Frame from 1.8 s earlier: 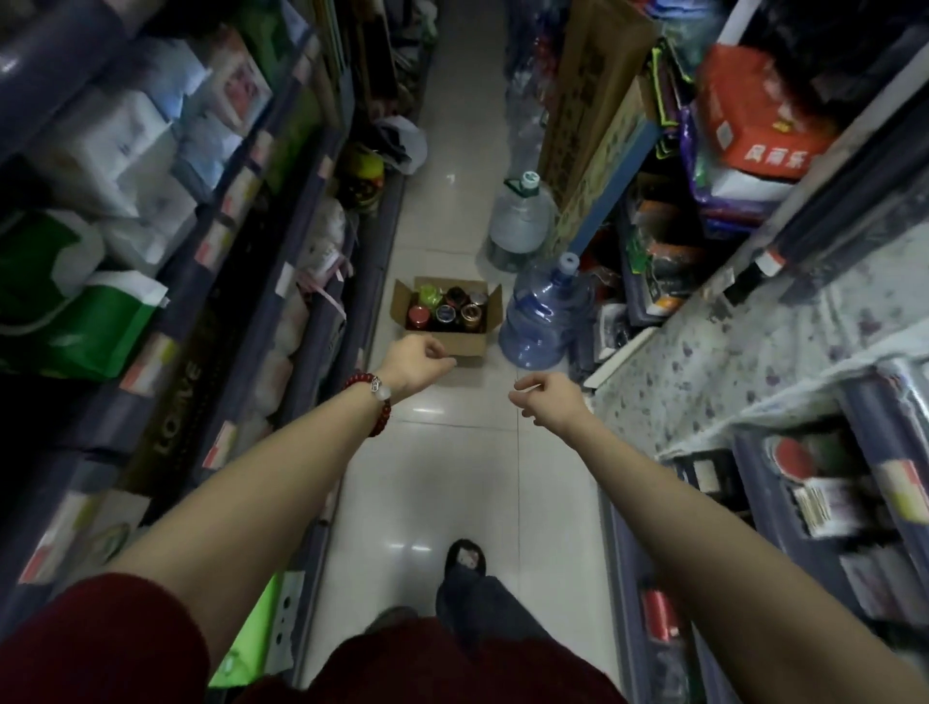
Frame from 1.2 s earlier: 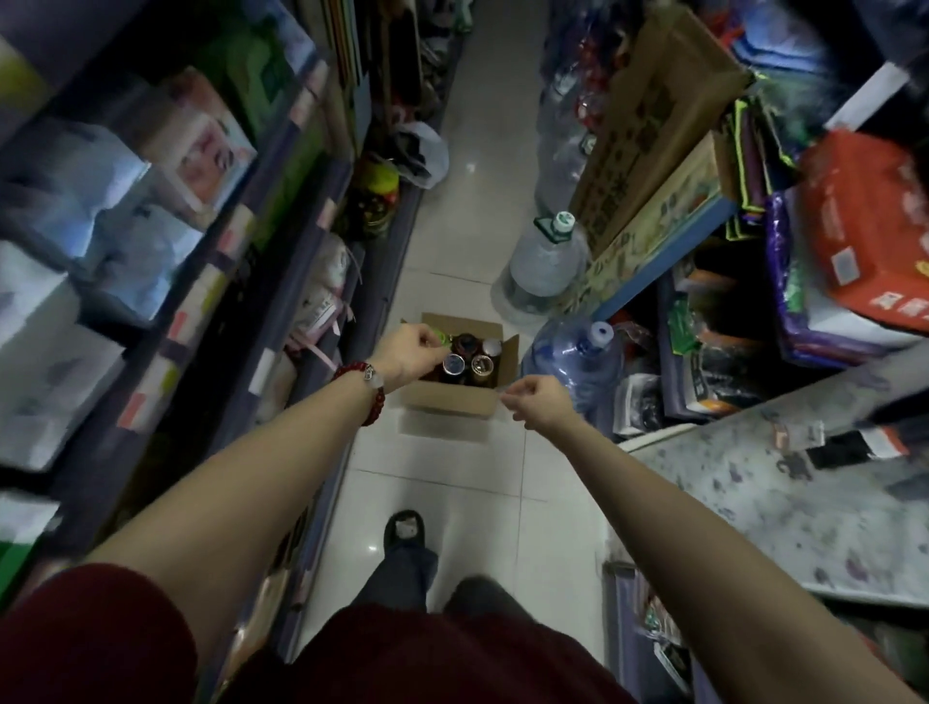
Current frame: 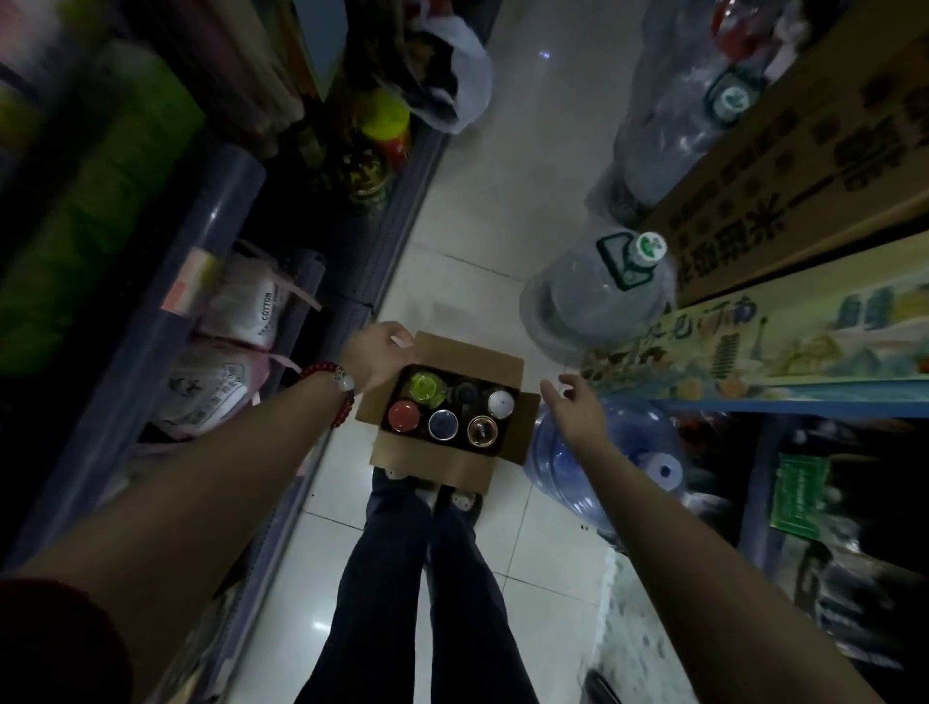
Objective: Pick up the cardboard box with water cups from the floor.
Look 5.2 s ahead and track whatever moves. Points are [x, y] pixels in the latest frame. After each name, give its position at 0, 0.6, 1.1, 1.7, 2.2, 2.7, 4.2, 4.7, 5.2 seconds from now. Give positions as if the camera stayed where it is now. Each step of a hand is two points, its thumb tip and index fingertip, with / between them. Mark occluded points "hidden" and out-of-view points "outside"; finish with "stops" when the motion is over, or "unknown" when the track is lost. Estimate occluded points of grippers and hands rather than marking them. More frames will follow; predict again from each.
open cardboard box: [447, 414] [447, 414] [450, 413] [451, 402] [474, 358] [521, 366] [593, 693] outside outside
lime green bottle: [425, 388] [425, 388] [427, 387] [425, 371] [448, 308] [521, 284] outside outside outside
gold thermos: [482, 431] [482, 431] [483, 430] [487, 416] [525, 382] [585, 422] outside outside outside
red thermos with black label: [404, 417] [404, 417] [404, 415] [401, 403] [407, 347] [449, 315] [699, 640] outside outside
dark navy thermos: [443, 425] [443, 425] [443, 424] [443, 408] [467, 363] [517, 363] outside outside outside
clear bottle with black and orange lid: [466, 395] [466, 395] [465, 393] [469, 377] [509, 324] [591, 340] outside outside outside
clear glass bottle with silver lid: [499, 404] [499, 404] [500, 401] [507, 387] [560, 349] [648, 393] outside outside outside
left hand: [421, 351]/[413, 347] [400, 368]/[378, 353] [401, 370]/[392, 366] [394, 357]/[392, 361] [405, 279]/[402, 290] [480, 223]/[463, 238] outside outside outside
right hand: [542, 380]/[556, 380] [516, 399]/[540, 395] [515, 396]/[530, 397] [528, 389]/[534, 393] [594, 352]/[603, 356] [708, 420]/[727, 425] outside outside outside

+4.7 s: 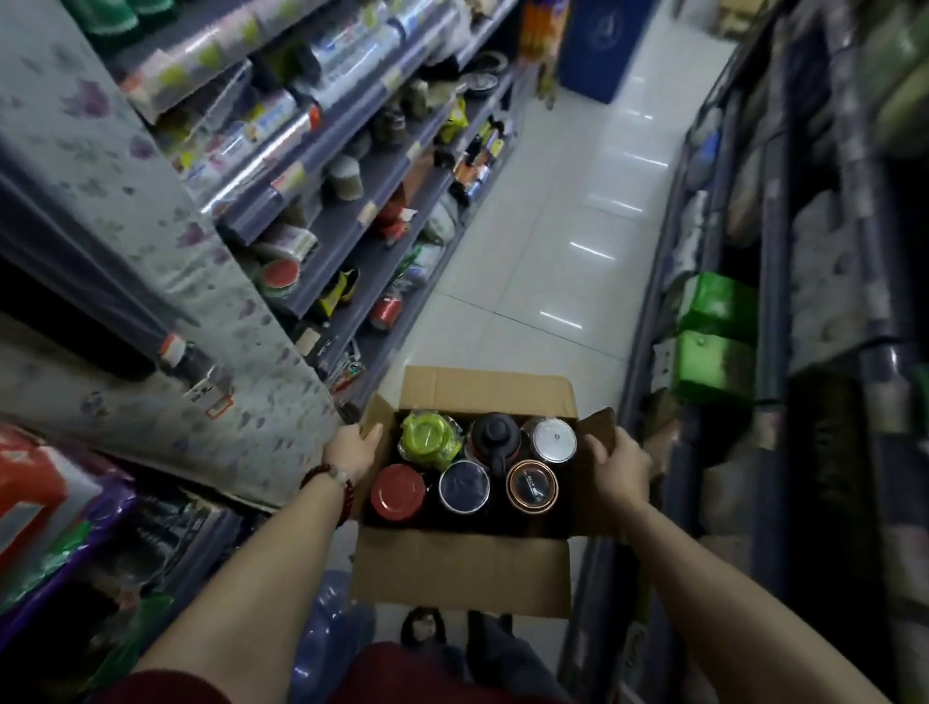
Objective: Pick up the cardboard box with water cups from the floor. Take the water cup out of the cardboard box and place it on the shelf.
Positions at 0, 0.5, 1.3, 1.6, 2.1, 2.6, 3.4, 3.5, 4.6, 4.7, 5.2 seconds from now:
open cardboard box: [472, 486] [529, 414] [569, 274] [574, 233] [559, 183] [506, 193] [490, 269] [500, 279] [502, 437] [498, 446] [492, 466]
lime green bottle: [430, 437] [513, 344] [561, 199] [566, 157] [546, 115] [491, 132] [508, 237] [525, 248] [532, 443] [526, 455] [515, 477]
gold thermos: [531, 488] [591, 414] [623, 250] [625, 203] [602, 141] [537, 140] [479, 203] [486, 213] [485, 407] [480, 420] [472, 441]
red thermos with black label: [398, 492] [473, 384] [532, 234] [539, 193] [541, 149] [507, 159] [544, 224] [560, 233] [551, 422] [544, 433] [534, 456]
dark navy thermos: [463, 486] [531, 395] [578, 235] [584, 190] [573, 138] [522, 142] [516, 204] [527, 212] [521, 412] [515, 424] [506, 445]
clear bottle with black and orange lid: [493, 437] [571, 358] [610, 203] [610, 158] [580, 107] [510, 116] [474, 211] [486, 224] [498, 432] [493, 444] [485, 465]
clear glass bottle with silver lid: [552, 440] [620, 378] [647, 220] [646, 174] [604, 114] [522, 119] [442, 212] [449, 225] [461, 427] [458, 439] [453, 460]
left hand: [378, 425]/[365, 440] [475, 320]/[462, 330] [532, 183]/[514, 197] [538, 142]/[522, 159] [517, 118]/[508, 136] [466, 147]/[469, 168] [523, 263]/[526, 277] [546, 273]/[548, 285] [557, 456]/[557, 455] [549, 467]/[549, 467] [543, 491]/[545, 491]
right hand: [589, 436]/[597, 438] [662, 377]/[666, 386] [682, 205]/[684, 214] [678, 154]/[680, 164] [631, 83]/[629, 89] [543, 85]/[540, 90] [436, 166]/[423, 175] [440, 181]/[428, 190] [447, 413]/[445, 413] [445, 426]/[441, 427] [440, 450]/[434, 451]

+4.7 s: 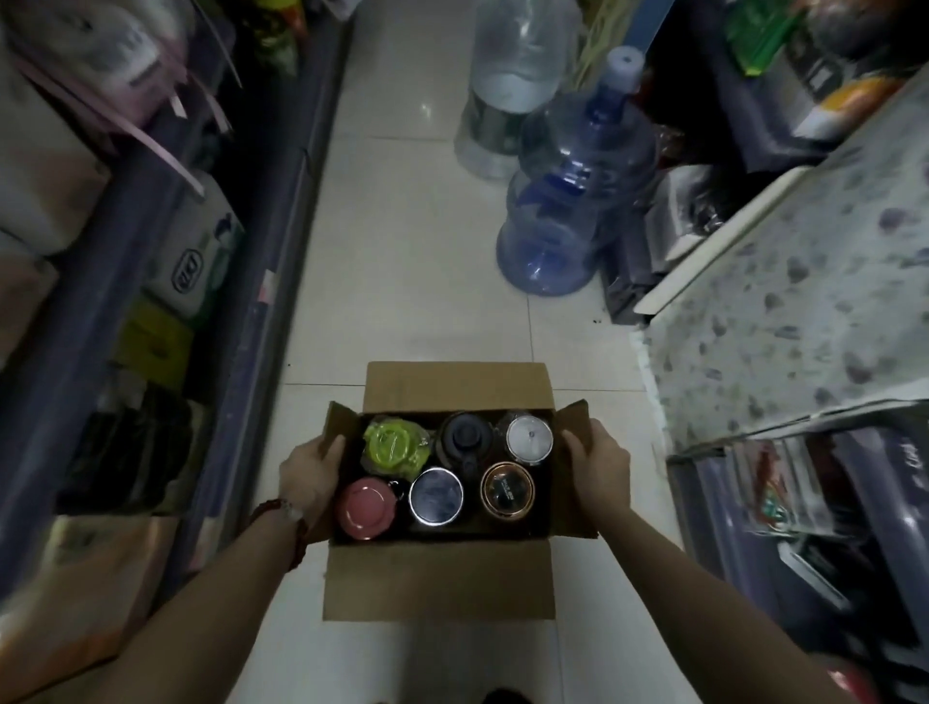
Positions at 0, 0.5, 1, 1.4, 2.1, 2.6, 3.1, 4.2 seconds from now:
lime green bottle: [395, 447] [401, 439] [408, 442] [406, 446] [388, 422] hidden hidden hidden
gold thermos: [507, 491] [496, 476] [494, 481] [493, 483] [513, 462] hidden hidden hidden
red thermos with black label: [366, 508] [376, 488] [377, 492] [377, 492] [377, 492] [377, 492] hidden hidden
clear glass bottle with silver lid: [528, 438] [511, 433] [509, 437] [509, 437] [509, 437] [509, 437] hidden hidden
left hand: [343, 437]/[342, 451] [348, 427]/[345, 441] [402, 427]/[392, 403] [423, 473]/[418, 410] [408, 428]/[380, 366] unknown
right hand: [569, 433]/[572, 436] [542, 428]/[548, 429] [510, 458]/[526, 436] [467, 492]/[511, 454] [474, 473]/[528, 418] unknown

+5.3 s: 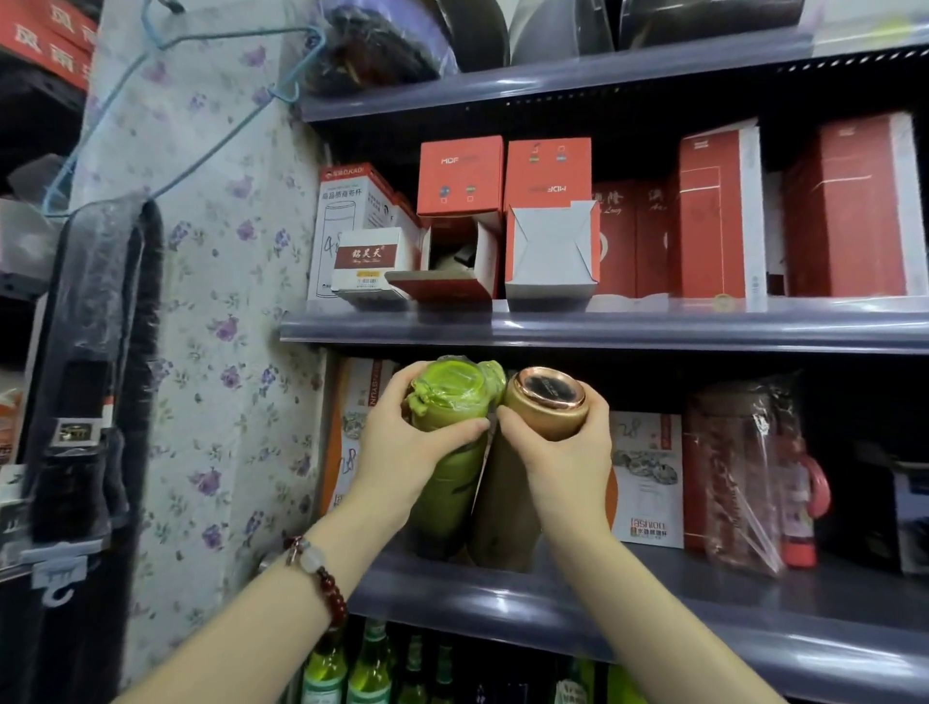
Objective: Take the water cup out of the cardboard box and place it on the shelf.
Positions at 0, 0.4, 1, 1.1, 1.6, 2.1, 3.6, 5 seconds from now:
lime green bottle: [449, 450] [449, 454] [437, 455] [437, 457] stops
gold thermos: [525, 462] [513, 468] [499, 468] [498, 470] [496, 473] [499, 501] stops
left hand: [489, 431]/[446, 368] [488, 382]/[450, 362] [468, 413]/[422, 376] [472, 416]/[421, 377] [405, 526]/[404, 493] outside unknown
right hand: [496, 414]/[556, 376] [479, 400]/[535, 376] [467, 448]/[516, 408] [469, 448]/[520, 408] [481, 539]/[515, 500] outside/[329, 696] unknown

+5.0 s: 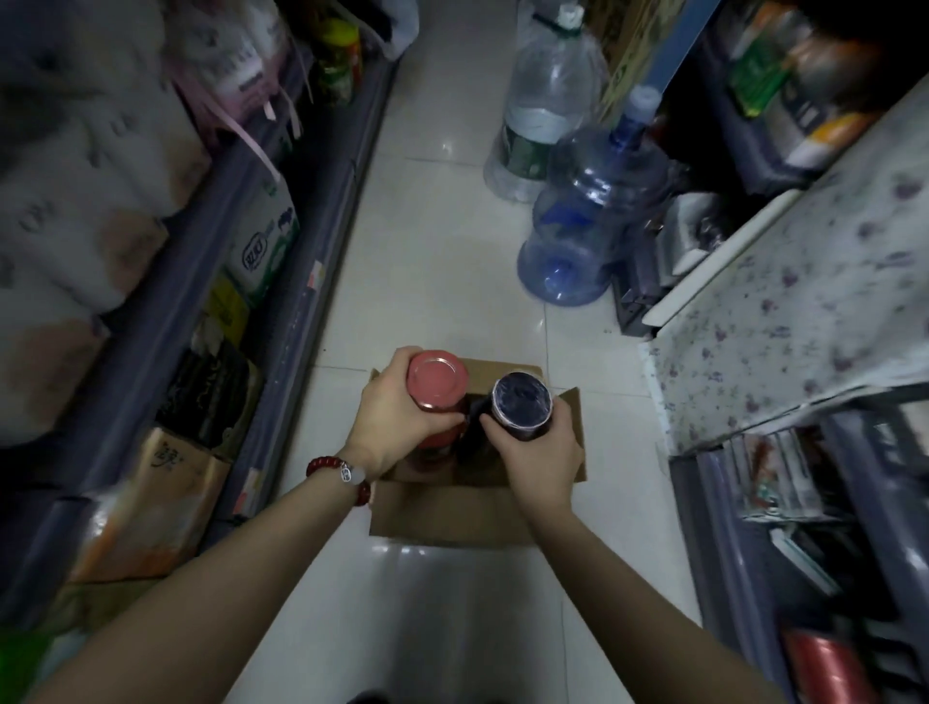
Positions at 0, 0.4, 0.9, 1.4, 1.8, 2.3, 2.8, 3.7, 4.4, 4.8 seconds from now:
red thermos with black label: [436, 395] outside hidden hidden hidden hidden hidden hidden hidden hidden
dark navy thermos: [515, 406] [838, 19] hidden hidden hidden hidden hidden hidden hidden hidden
left hand: [468, 421]/[433, 357] [749, 22]/outside unknown
right hand: [481, 419]/[527, 393] [735, 29]/outside unknown

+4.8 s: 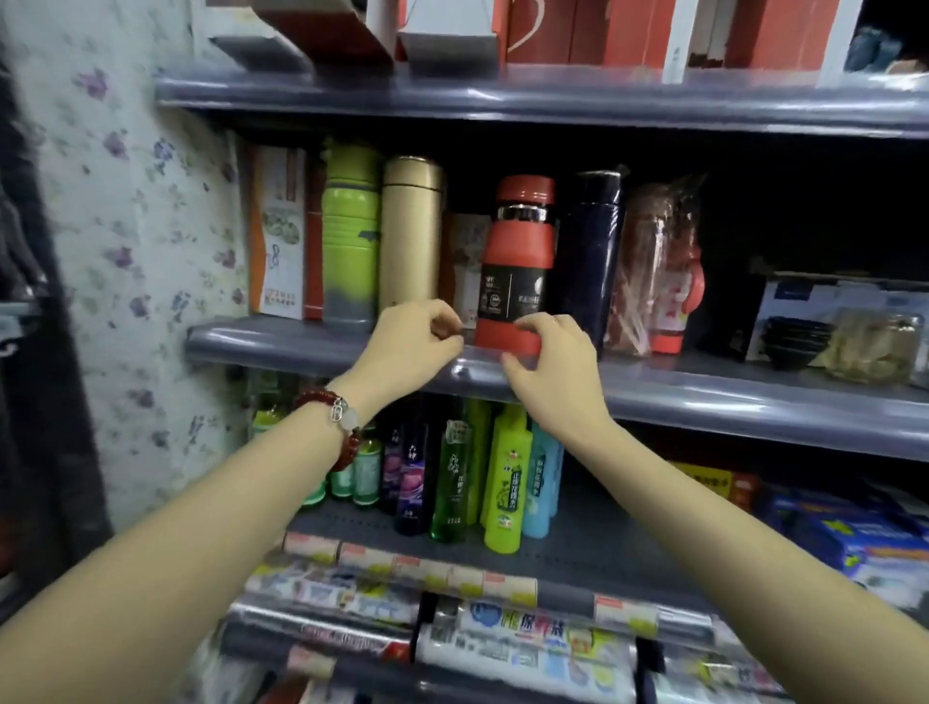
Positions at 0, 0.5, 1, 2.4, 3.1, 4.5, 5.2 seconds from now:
clear bottle with black and orange lid: outside outside outside outside outside outside [509, 343]
clear glass bottle with silver lid: outside outside outside outside outside [70, 540] [643, 354]
left hand: [460, 336]/[463, 327] [116, 611]/[123, 612] outside outside outside [4, 445]/outside [604, 255]/[543, 219]
right hand: [506, 356]/[515, 323] [206, 569]/[202, 547] outside outside outside [60, 455]/[125, 395] [613, 263]/[629, 237]

